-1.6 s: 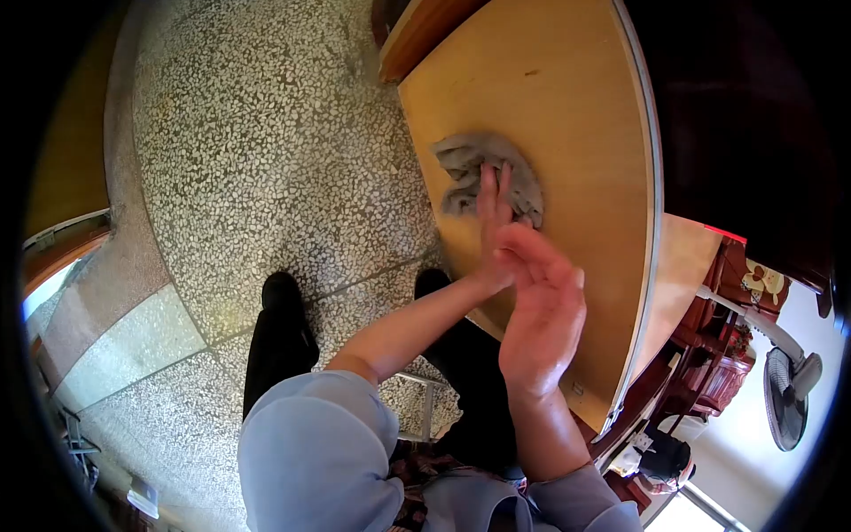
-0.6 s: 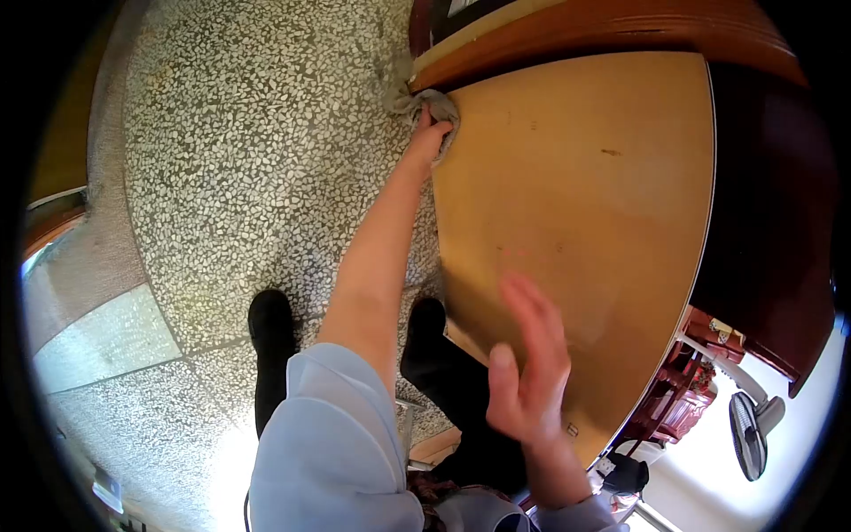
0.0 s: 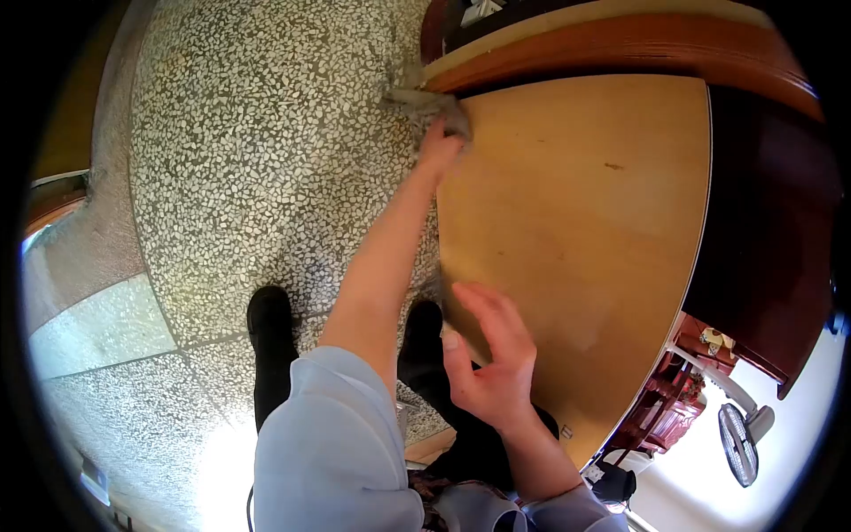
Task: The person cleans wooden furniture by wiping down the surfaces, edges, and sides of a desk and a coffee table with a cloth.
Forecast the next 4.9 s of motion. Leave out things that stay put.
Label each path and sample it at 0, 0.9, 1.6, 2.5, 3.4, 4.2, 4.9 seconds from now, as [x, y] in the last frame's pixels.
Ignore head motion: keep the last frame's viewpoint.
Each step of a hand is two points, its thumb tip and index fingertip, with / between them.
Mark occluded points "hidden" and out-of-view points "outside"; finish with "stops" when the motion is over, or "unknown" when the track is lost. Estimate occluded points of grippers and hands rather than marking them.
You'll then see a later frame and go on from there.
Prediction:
gray cleaning cloth: [436, 109] [436, 170] [436, 196] [436, 126] [432, 114] [433, 119] [448, 186]
left hand: [465, 137]/[447, 110] [453, 192]/[441, 172] [454, 221]/[442, 194] [444, 146]/[435, 122] [453, 145]/[437, 118] [449, 144]/[438, 122] [470, 213]/[462, 181]
right hand: [450, 333]/[464, 289] [469, 327]/[481, 287] [473, 340]/[483, 296] [484, 343]/[497, 302] [495, 350]/[506, 312] [489, 360]/[491, 323] [483, 371]/[492, 332]

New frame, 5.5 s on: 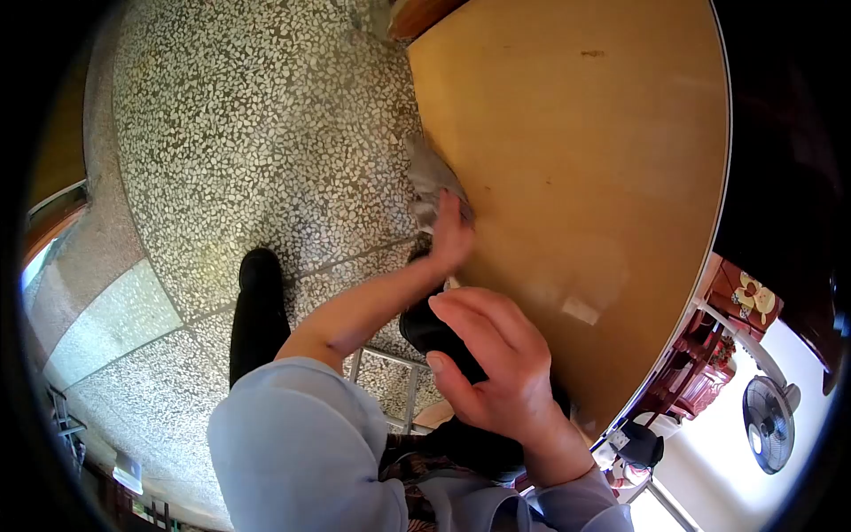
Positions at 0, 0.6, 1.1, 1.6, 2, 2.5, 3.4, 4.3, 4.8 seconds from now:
gray cleaning cloth: [433, 182] [451, 190] [643, 305] [606, 344] [462, 243] [544, 342] [450, 233] [519, 341] [566, 380]
left hand: [463, 219]/[454, 187] [487, 229]/[474, 188] [648, 381]/[678, 343] [636, 376]/[624, 316] [482, 232]/[491, 222] [592, 368]/[576, 327] [467, 261]/[463, 238] [532, 310]/[530, 296] [565, 391]/[564, 371]
right hand: [436, 355]/[445, 305] [452, 349]/[466, 304] [707, 501]/[725, 451] [614, 468]/[652, 425] [609, 470]/[645, 413] [611, 478]/[645, 430] [469, 263]/[459, 249] [534, 363]/[540, 343] [559, 409]/[564, 392]

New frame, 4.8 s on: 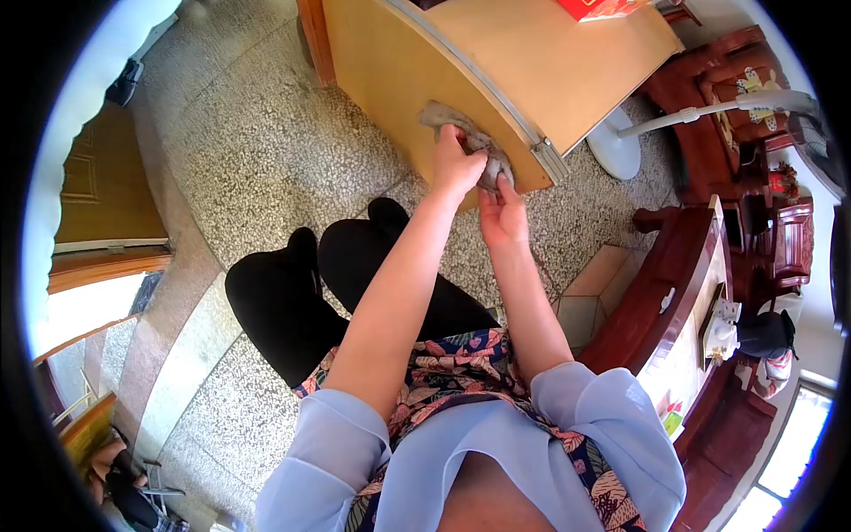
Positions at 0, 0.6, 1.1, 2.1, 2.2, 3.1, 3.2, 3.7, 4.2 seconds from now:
gray cleaning cloth: [473, 142] [432, 196] [451, 200] [452, 163] [458, 180] [430, 156] [427, 132] [540, 175] [508, 233]
left hand: [483, 152]/[466, 137] [452, 200]/[446, 197] [445, 190]/[440, 185] [458, 172]/[453, 168] [460, 185]/[456, 183] [416, 161]/[413, 165] [405, 141]/[412, 143] [405, 142]/[412, 144] [496, 260]/[489, 237]
right hand: [503, 176]/[502, 166] [460, 208]/[452, 204] [464, 207]/[461, 199] [475, 179]/[469, 172] [468, 196]/[467, 190] [446, 165]/[441, 160] [454, 141]/[450, 130] [596, 202]/[605, 171] [496, 234]/[508, 220]

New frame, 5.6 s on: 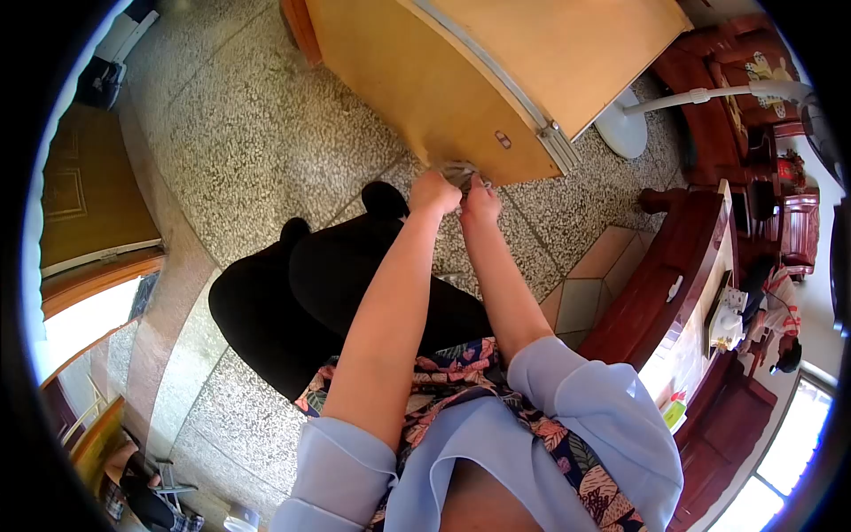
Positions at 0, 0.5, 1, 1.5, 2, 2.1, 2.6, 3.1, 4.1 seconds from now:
gray cleaning cloth: [457, 174] [453, 169] [468, 189] [479, 244] [514, 221] [504, 234] [502, 236] [506, 221] [498, 212]
left hand: [445, 190]/[439, 189] [449, 193]/[442, 195] [458, 197]/[457, 193] [487, 225]/[488, 214] [507, 207]/[510, 202] [509, 210]/[512, 205] [503, 199]/[512, 192] [503, 185]/[518, 174] [496, 195]/[499, 199]
right hand: [477, 172]/[473, 173] [472, 173]/[472, 173] [473, 183]/[471, 186] [504, 215]/[507, 234] [506, 240]/[517, 235] [511, 234]/[524, 225] [511, 226]/[508, 224] [488, 241]/[498, 236] [506, 220]/[503, 204]

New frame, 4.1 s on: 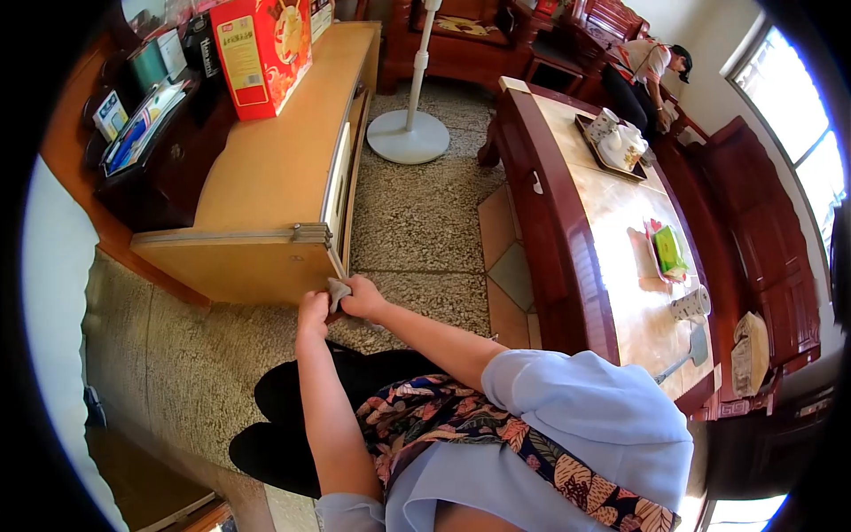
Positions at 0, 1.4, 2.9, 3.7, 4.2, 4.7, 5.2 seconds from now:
gray cleaning cloth: [338, 294] [331, 277] [296, 263] [243, 269] [228, 277] [202, 275] [205, 291]
left hand: [329, 287]/[335, 287] [317, 276]/[314, 274] [284, 270]/[278, 270] [236, 269]/[232, 271] [227, 272]/[224, 275] [198, 272]/[199, 270] [199, 288]/[203, 282]
right hand: [339, 294]/[334, 288] [324, 275]/[320, 271] [294, 266]/[294, 255] [245, 270]/[244, 265] [235, 270]/[234, 272] [221, 261]/[213, 269] [204, 271]/[210, 271]

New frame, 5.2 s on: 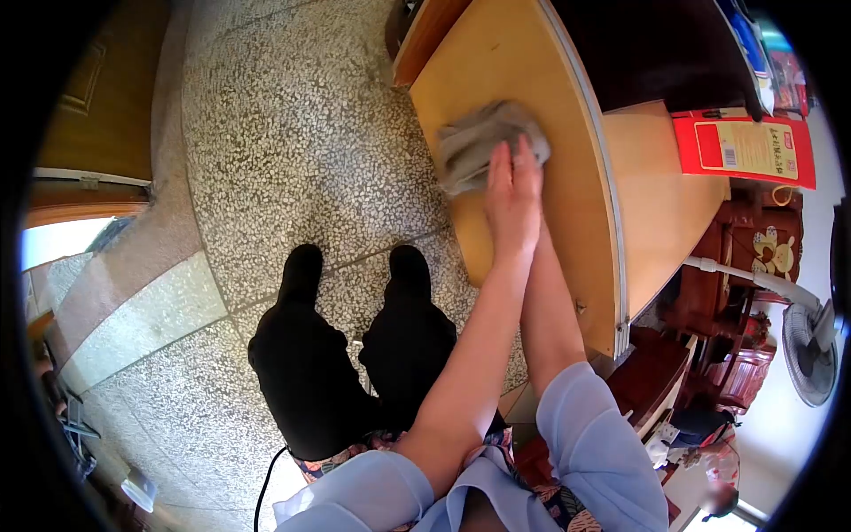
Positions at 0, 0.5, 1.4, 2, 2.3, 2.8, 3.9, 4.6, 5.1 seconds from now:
gray cleaning cloth: [488, 141] [458, 75] [454, 54] [464, 65] [463, 59] [483, 88] [449, 71] [442, 84] [492, 52]
left hand: [516, 157]/[509, 144] [496, 104]/[482, 96] [489, 45]/[485, 37] [509, 70]/[507, 61] [491, 50]/[488, 41] [518, 98]/[512, 73] [468, 79]/[465, 70] [467, 85]/[465, 73] [544, 72]/[530, 38]
right hand: [520, 134]/[506, 128] [474, 100]/[482, 80] [477, 101]/[480, 65] [484, 142]/[490, 89] [479, 121]/[480, 75] [485, 171]/[496, 119] [454, 132]/[469, 97] [478, 117]/[476, 121] [522, 101]/[529, 81]

